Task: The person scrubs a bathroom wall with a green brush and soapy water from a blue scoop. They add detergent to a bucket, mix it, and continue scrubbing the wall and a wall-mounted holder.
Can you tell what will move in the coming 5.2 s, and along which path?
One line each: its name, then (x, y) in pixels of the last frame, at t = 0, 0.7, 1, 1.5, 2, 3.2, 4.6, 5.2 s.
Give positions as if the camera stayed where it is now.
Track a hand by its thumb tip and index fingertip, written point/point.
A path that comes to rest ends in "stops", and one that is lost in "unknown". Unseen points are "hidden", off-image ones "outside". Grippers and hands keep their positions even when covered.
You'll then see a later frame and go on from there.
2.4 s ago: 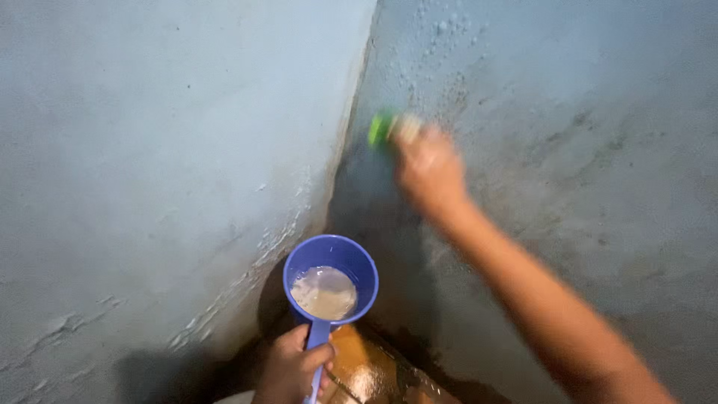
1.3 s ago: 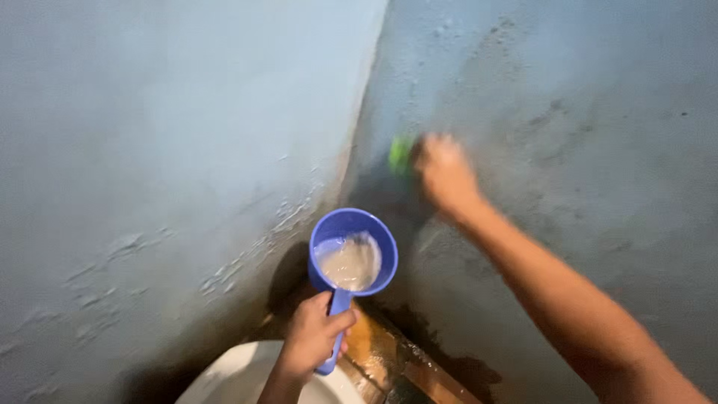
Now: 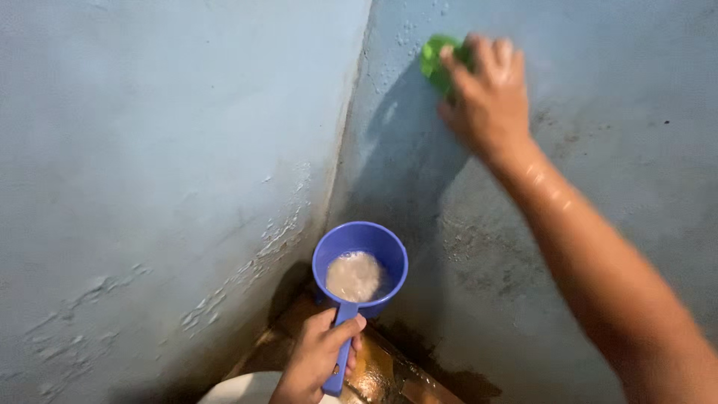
blue plastic scoop: (359, 269) (353, 254) (357, 266) (345, 247) (362, 257) (349, 282) (365, 306) (376, 303)
green scrub brush: (445, 63) (412, 213) (460, 55) (402, 177) (386, 194) (431, 181) (447, 236) (359, 295)
left hand: (358, 321)/(358, 331) (355, 307)/(355, 316) (358, 317)/(361, 323) (350, 299)/(352, 308) (360, 315)/(360, 321) (345, 341)/(344, 345) (375, 372)/(376, 370) (395, 358)/(388, 354)
right hand: (452, 96)/(445, 73) (433, 230)/(417, 204) (474, 66)/(469, 56) (424, 192)/(418, 178) (399, 211)/(394, 194) (452, 198)/(450, 181) (456, 254)/(455, 235) (364, 316)/(372, 304)

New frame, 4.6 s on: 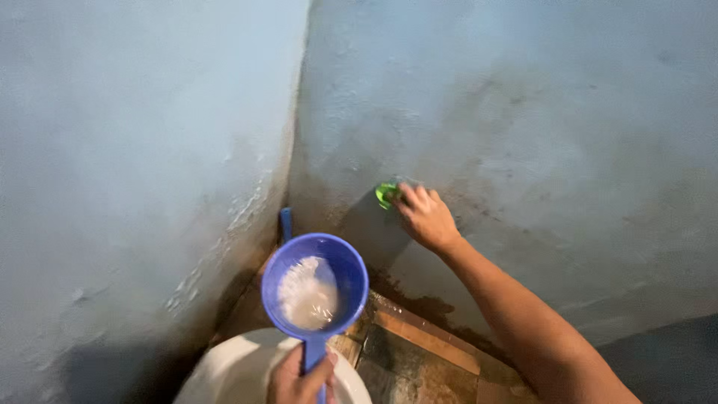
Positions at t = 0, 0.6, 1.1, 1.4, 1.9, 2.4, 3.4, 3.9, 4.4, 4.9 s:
blue plastic scoop: (314, 290) (324, 283) (341, 274) (331, 263) (311, 258) (299, 259) (299, 246) (305, 245) (348, 267) (349, 263)
green scrub brush: (389, 195) (307, 278) (382, 172) (415, 117) (473, 87) (372, 79) (351, 165) (442, 111) (528, 76) (503, 94)
left hand: (336, 356)/(338, 353) (354, 336)/(347, 333) (346, 328)/(348, 330) (332, 318)/(336, 320) (319, 314)/(322, 318) (309, 315)/(313, 319) (320, 306)/(324, 309) (320, 302)/(318, 309) (352, 321)/(349, 320) (357, 317)/(357, 320)
right hand: (403, 212)/(397, 192) (315, 300)/(324, 285) (392, 204)/(378, 166) (437, 141)/(423, 118) (480, 132)/(476, 108) (392, 106)/(389, 100) (369, 186)/(364, 150) (451, 141)/(448, 120) (522, 123)/(519, 98) (506, 136)/(509, 119)

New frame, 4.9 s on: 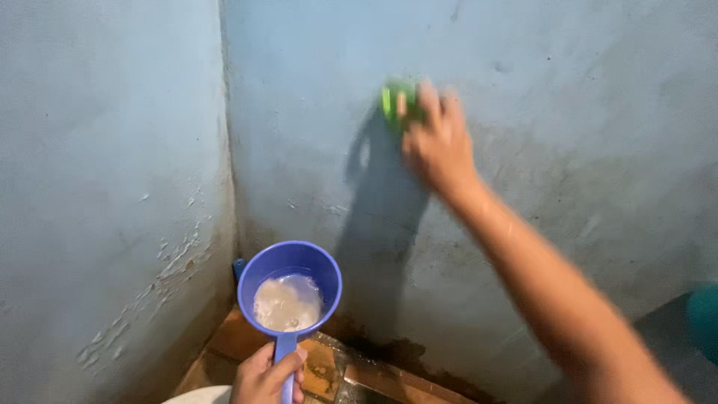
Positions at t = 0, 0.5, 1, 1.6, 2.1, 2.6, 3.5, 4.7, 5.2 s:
blue plastic scoop: (289, 293) (294, 292) (289, 301) (311, 301) (328, 304) (322, 297) (315, 311) (300, 304) (279, 302)
green scrub brush: (402, 104) (376, 146) (295, 274) (317, 266) (373, 246) (435, 161) (440, 167) (452, 64) (329, 70)
left hand: (302, 349)/(304, 352) (306, 348)/(308, 355) (316, 362)/(315, 361) (330, 366)/(328, 367) (338, 362)/(340, 366) (335, 356)/(337, 364) (319, 375)/(320, 372) (306, 364)/(302, 359) unknown
right hand: (414, 143)/(412, 127) (391, 162)/(388, 153) (300, 304)/(310, 274) (329, 295)/(320, 255) (389, 263)/(385, 242) (444, 178)/(442, 161) (443, 200)/(447, 174) (454, 104)/(466, 72) (362, 100)/(358, 86)

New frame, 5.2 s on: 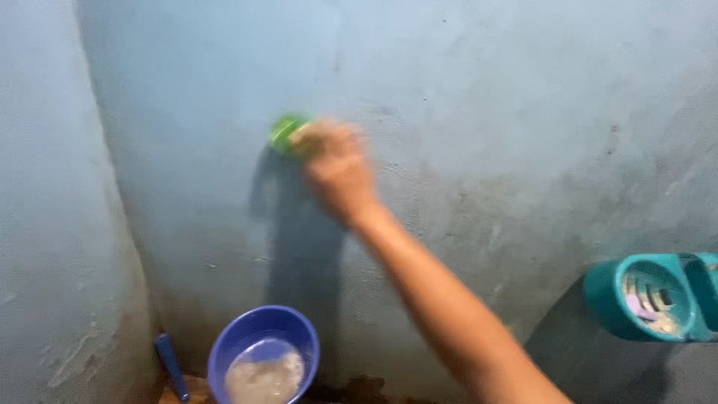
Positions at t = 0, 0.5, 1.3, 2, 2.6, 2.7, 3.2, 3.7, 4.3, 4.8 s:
blue plastic scoop: (250, 357) (226, 357) (230, 379) (356, 388) (370, 393) (360, 395) (382, 368) (373, 335) (372, 350) (368, 354)
green scrub brush: (293, 136) (280, 182) (278, 259) (341, 378) (369, 386) (371, 374) (389, 336) (375, 234) (434, 169) (443, 164)
right hand: (323, 160)/(319, 148) (308, 200)/(291, 178) (278, 284)/(285, 260) (357, 403)/(355, 370) outside/(367, 365) (379, 401)/(377, 358) (396, 359)/(391, 320) (388, 252)/(382, 237) (432, 198)/(428, 181) (439, 189)/(441, 170)

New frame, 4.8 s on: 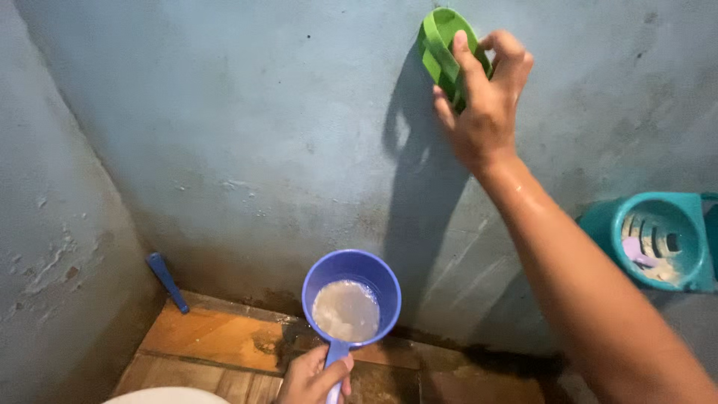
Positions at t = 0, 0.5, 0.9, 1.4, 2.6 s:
blue plastic scoop: (351, 301) (357, 302) (353, 299) (357, 289) (363, 327)
green scrub brush: (453, 56) (425, 100) (383, 219) (427, 226) (487, 169)
left hand: (349, 361)/(353, 362) (355, 363)/(359, 364) (355, 359)/(357, 358) (358, 355)/(360, 357) (362, 382)/(359, 372)
right hand: (446, 97)/(450, 64) (431, 140)/(429, 123) (402, 225)/(390, 213) (444, 236)/(430, 216) (471, 187)/(511, 163)

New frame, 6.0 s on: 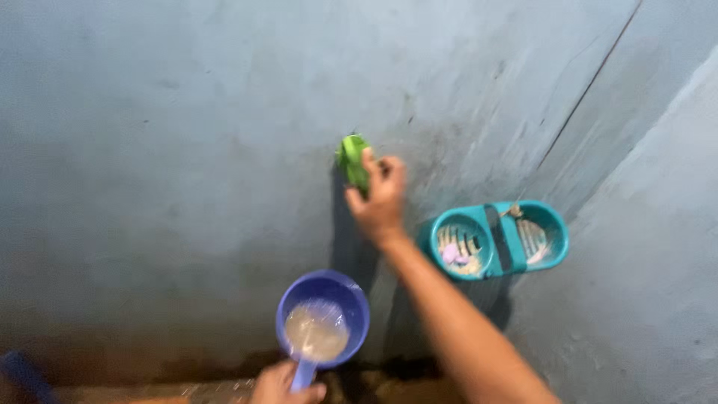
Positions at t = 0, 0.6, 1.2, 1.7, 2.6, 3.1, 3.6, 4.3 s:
blue plastic scoop: (322, 321) (311, 303) (316, 361) (348, 388) outside outside outside outside
green scrub brush: (356, 163) (355, 193) (363, 288) (413, 338) (416, 353) outside outside hidden
left hand: (326, 396)/(324, 381) (293, 364)/(291, 370) outside outside outside outside outside unknown
right hand: (354, 182)/(375, 151) (380, 209)/(366, 187) (357, 308)/(368, 284) (406, 353)/(419, 357) (409, 362)/(417, 359) outside outside unknown

